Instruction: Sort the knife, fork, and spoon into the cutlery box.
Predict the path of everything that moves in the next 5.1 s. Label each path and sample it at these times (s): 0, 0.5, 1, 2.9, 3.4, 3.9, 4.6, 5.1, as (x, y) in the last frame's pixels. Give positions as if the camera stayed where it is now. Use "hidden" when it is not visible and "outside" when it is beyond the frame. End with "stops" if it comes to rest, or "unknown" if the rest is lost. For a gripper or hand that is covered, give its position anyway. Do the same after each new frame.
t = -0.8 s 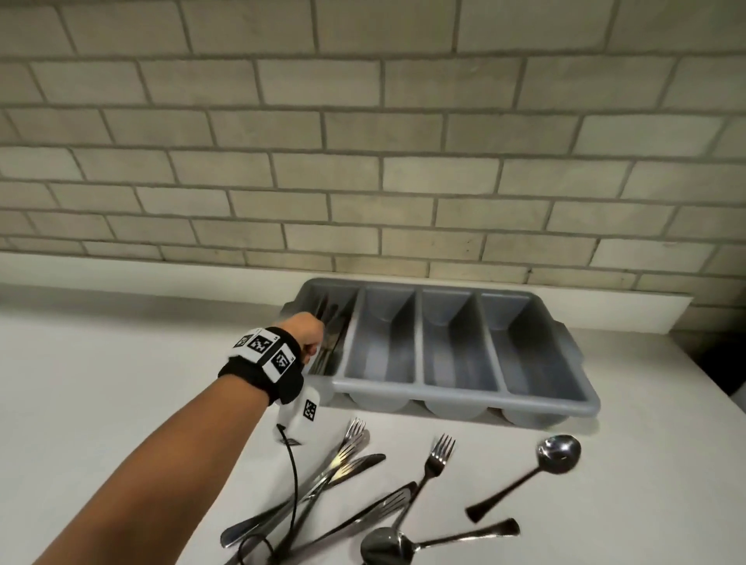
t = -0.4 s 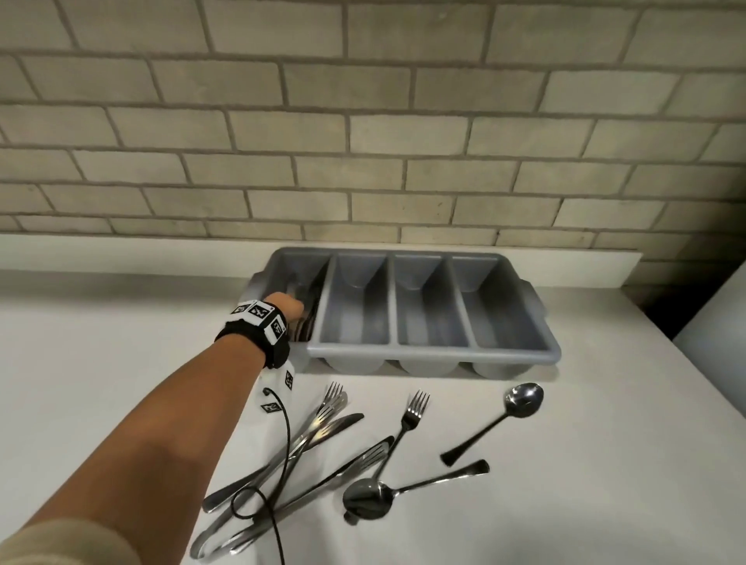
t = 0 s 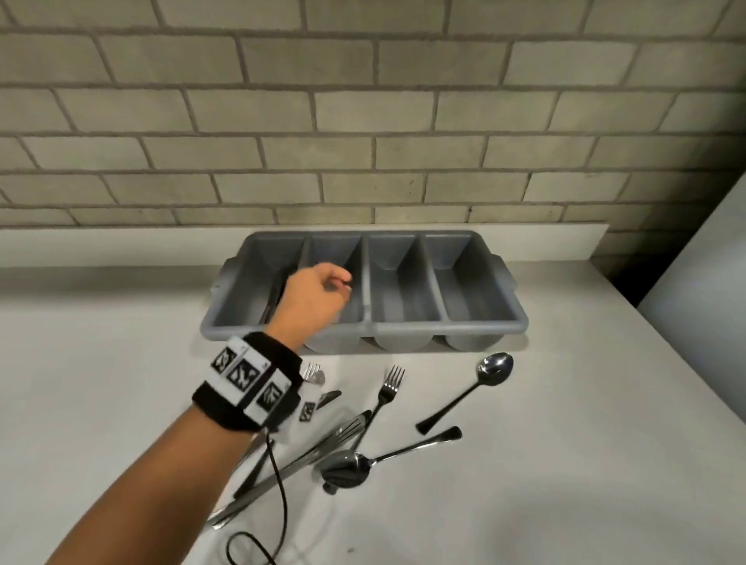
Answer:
steel fork: (372, 416) (372, 416) (403, 383) (336, 293) stops
steel spoon: (469, 390) (456, 397) (461, 401) hidden (392, 297) stops
steel spoon: (387, 456) (387, 456) (387, 456) (387, 456) (387, 456) (387, 456) (387, 453) (394, 389)
steel serving tongs: (286, 468) (286, 468) (286, 468) (286, 468) (286, 468) (286, 468) (291, 455) (267, 418)

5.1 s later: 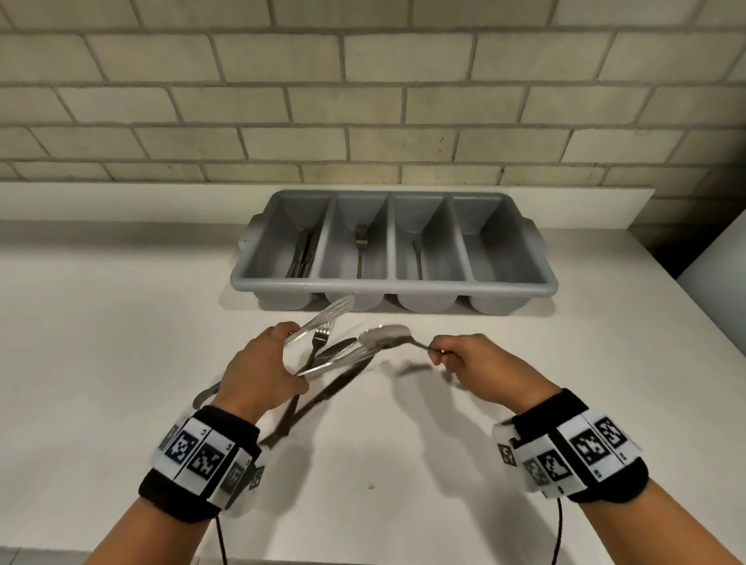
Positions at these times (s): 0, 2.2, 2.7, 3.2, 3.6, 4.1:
steel spoon: (417, 344) (420, 254) stops
steel serving tongs: (297, 355) hidden (488, 249) stops
steel fork: (302, 375) (302, 375) (302, 375) (302, 375) (309, 368) (308, 353)
steel table knife: (317, 400) (317, 400) (317, 400) (317, 400) (306, 409) (304, 417)

